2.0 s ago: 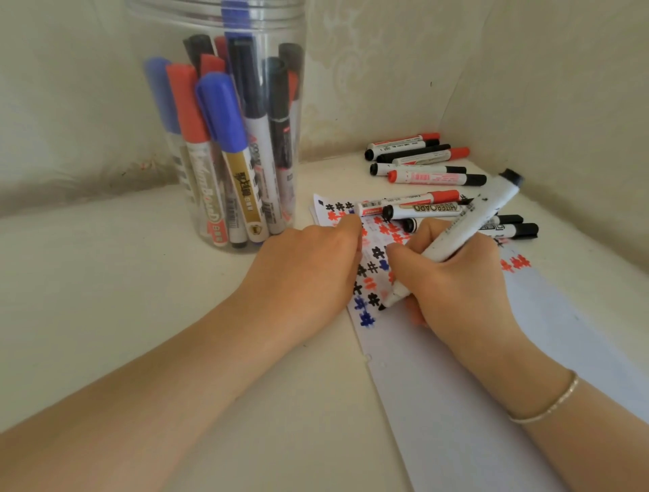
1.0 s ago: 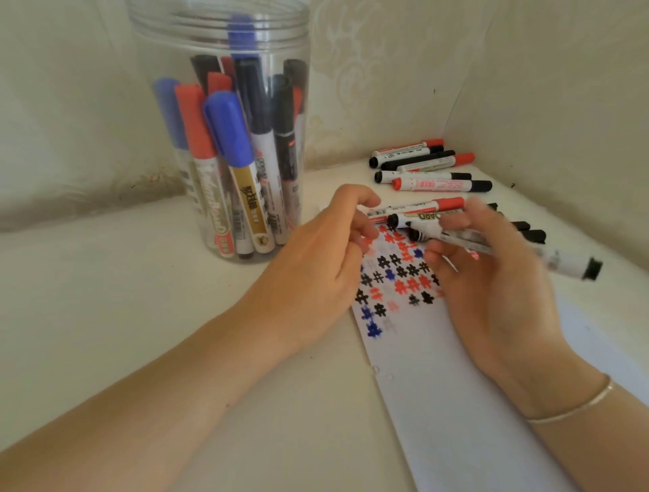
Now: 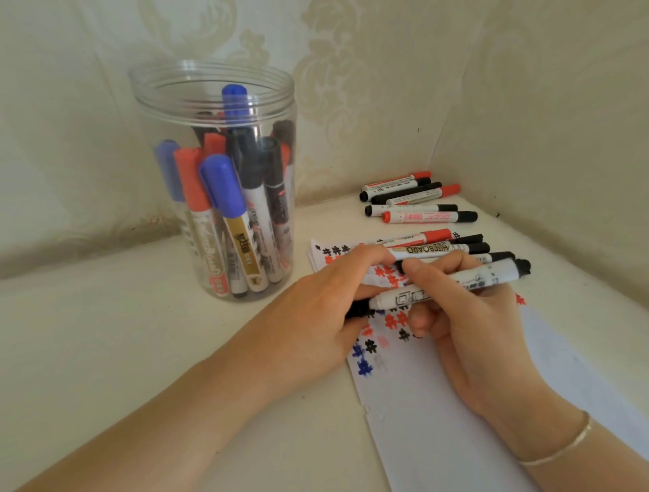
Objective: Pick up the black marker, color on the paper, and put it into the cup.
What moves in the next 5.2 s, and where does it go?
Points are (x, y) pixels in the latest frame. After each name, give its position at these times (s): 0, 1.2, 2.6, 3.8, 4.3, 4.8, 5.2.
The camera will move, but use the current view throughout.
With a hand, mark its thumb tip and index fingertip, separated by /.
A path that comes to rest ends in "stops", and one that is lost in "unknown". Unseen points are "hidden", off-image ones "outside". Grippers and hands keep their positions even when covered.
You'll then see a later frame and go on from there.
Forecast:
white marker with black cap: (441, 288) (405, 291) outside hidden hidden hidden hidden
white whiteboard marker with black cap: (431, 249) (431, 249) (402, 247) (433, 133) (451, 179) (510, 214) (457, 281)
left hand: (381, 313)/(412, 253) (375, 254)/(350, 288) outside (434, 176)/(401, 166) (423, 209)/(439, 215) (427, 255)/(409, 244) (354, 283)/(350, 286)
right hand: (405, 267)/(415, 282) (392, 263)/(416, 290) (376, 249)/(353, 220) (437, 92)/(445, 100) (395, 165)/(423, 186) (461, 187)/(468, 214) (381, 300)/(396, 314)

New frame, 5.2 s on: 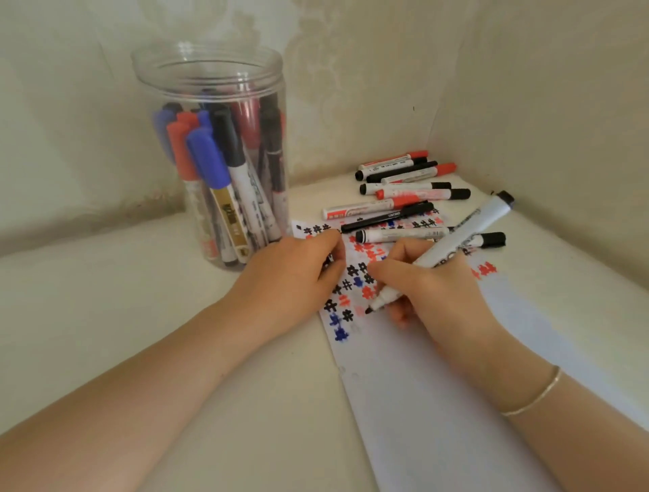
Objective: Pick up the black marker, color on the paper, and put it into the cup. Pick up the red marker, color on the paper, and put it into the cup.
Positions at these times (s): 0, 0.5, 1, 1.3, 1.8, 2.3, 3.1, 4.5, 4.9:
white whiteboard marker with black cap: (442, 251) (442, 247) (442, 251) (444, 247) (472, 244) (457, 249) (394, 255) (254, 86) (259, 166)
white marker with red cap: (371, 207) (371, 207) (371, 207) (371, 207) (371, 207) (371, 207) (371, 207) (329, 105) (343, 140)
left hand: (345, 254)/(343, 257) (345, 252)/(346, 256) (344, 251)/(345, 255) (345, 251)/(344, 256) (364, 245)/(371, 206) (372, 278)/(364, 254) (372, 230)/(370, 273) outside/(235, 24) (266, 87)/(261, 74)
right hand: (370, 269)/(383, 281) (373, 280)/(396, 291) (370, 279)/(387, 288) (372, 274)/(392, 286) (427, 211)/(422, 219) (420, 229)/(428, 245) (421, 210)/(421, 249) (324, 93)/(321, 78) (348, 93)/(355, 84)

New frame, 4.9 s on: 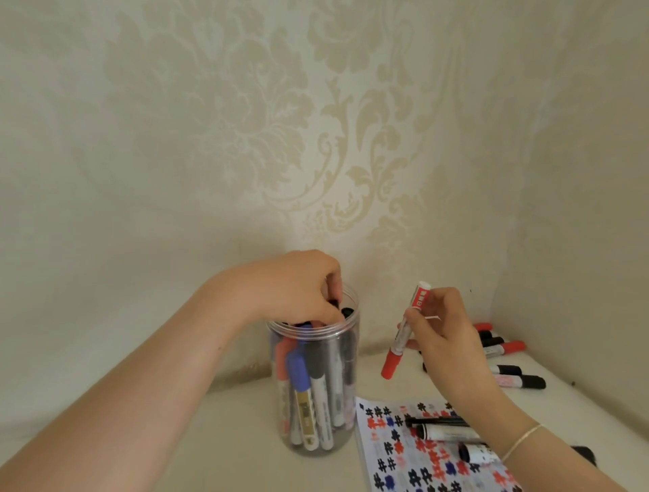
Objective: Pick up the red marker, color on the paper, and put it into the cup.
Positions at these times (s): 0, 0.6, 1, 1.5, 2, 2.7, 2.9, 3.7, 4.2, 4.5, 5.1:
white whiteboard marker with black cap: (336, 360) hidden hidden hidden (334, 381) stops
white marker with red cap: (406, 330) (415, 326) (492, 306) (589, 353) (512, 468) (506, 465) (509, 468) (553, 470) (509, 465) (477, 454) (469, 456)
left hand: (347, 318)/(344, 307) (372, 269)/(365, 277) (464, 332)/(461, 335) (491, 408)/(466, 395) (435, 446)/(420, 445) (434, 448)/(421, 443) (434, 448)/(420, 443) (438, 445)/(447, 439) (458, 479)/(471, 463) (446, 463)/(464, 467) (450, 452)/(467, 463)
right hand: (408, 305)/(414, 300) (424, 297)/(432, 296) (464, 291)/(487, 303) (524, 322)/(536, 352) (453, 475)/outside (451, 485)/outside (452, 484)/outside (497, 424)/(494, 442) (458, 440)/(472, 464) (516, 424)/(505, 430) (491, 427)/(509, 477)

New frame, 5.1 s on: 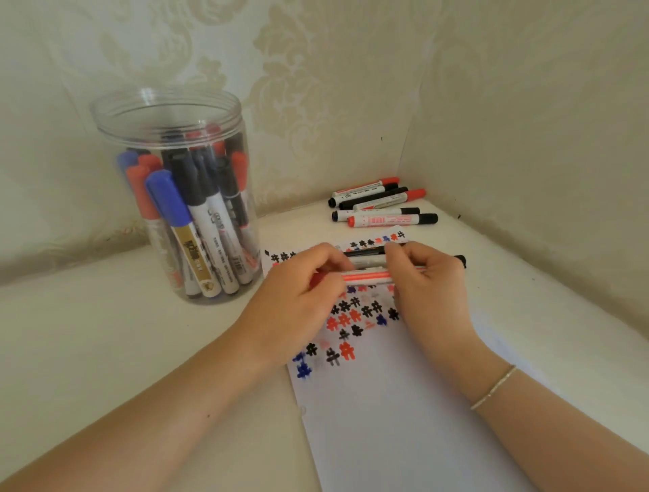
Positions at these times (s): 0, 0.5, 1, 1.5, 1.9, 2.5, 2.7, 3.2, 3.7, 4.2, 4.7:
white marker with red cap: (367, 277) outside (183, 50) (221, 126) (230, 156) hidden hidden hidden hidden hidden hidden
red-labelled marker with black cap: (392, 219) (398, 219) (356, 197) (286, 159) (299, 175) (361, 143) (370, 135) (448, 146) (436, 262) (418, 273) (412, 276)
left hand: (348, 268)/(362, 274) outside outside (234, 63)/(231, 54) (211, 124)/(226, 139) (359, 164)/(371, 165) (354, 150)/(380, 146) (350, 158)/(335, 176) (348, 261)/(342, 264) (349, 270)/(341, 273) (349, 271)/(343, 274)
right hand: (388, 246)/(399, 282) (359, 213)/(349, 193) (310, 204)/(292, 169) (281, 112)/(303, 78) (308, 113)/(327, 108) (362, 84)/(381, 101) (308, 129)/(355, 144) (419, 112)/(434, 135) (362, 260)/(379, 279) (361, 291)/(388, 306) (360, 299)/(385, 312)

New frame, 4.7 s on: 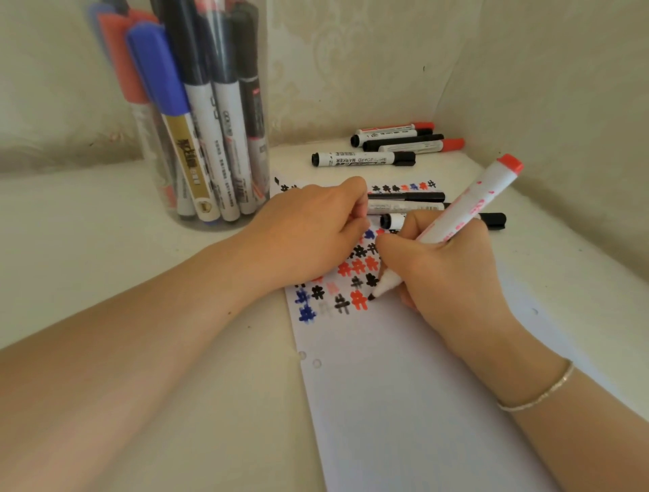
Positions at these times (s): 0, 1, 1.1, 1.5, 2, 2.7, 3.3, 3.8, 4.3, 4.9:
red-labelled marker with black cap: (446, 226) (453, 224) (443, 227) (450, 225) (444, 223) (488, 216) (457, 223) (445, 208) (403, 216) hidden
left hand: (371, 213)/(363, 216) (370, 213)/(362, 216) (370, 213)/(362, 215) (369, 211)/(362, 213) (372, 209)/(365, 213) (387, 238)/(370, 203) (391, 250)/(385, 221) (400, 199)/(398, 211) (380, 185)/(366, 209) unknown
right hand: (381, 245)/(409, 263) (381, 242)/(413, 262) (379, 246)/(413, 266) (379, 241)/(408, 265) (386, 243)/(422, 261) (451, 189)/(467, 201) (425, 202)/(451, 221) (463, 168)/(430, 197) (440, 184)/(454, 225) outside/(308, 7)

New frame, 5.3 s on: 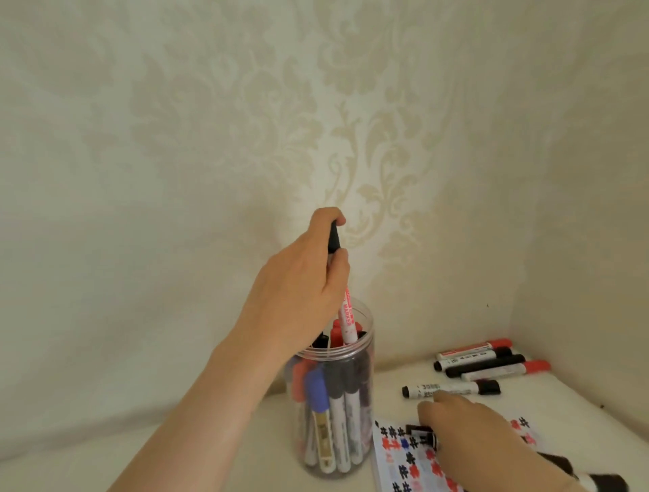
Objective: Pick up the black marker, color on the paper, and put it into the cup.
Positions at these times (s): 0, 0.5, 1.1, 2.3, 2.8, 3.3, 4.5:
red-labelled marker with black cap: (342, 289) (334, 302) (338, 347) hidden hidden hidden hidden
slim all-black marker: (446, 432) (433, 420) (421, 360) (524, 355) (535, 395) (580, 407) outside
left hand: (346, 246)/(350, 219) (347, 264)/(361, 242) (353, 314)/(339, 306) (492, 363)/(480, 335) (503, 402)/(528, 409) (485, 395)/(459, 393) (464, 470)/(449, 459)
right hand: (438, 429)/(416, 408) (400, 403)/(398, 396) (413, 341)/(422, 341) (484, 335)/(498, 343) (470, 372)/(509, 398) (527, 367)/(524, 376) outside

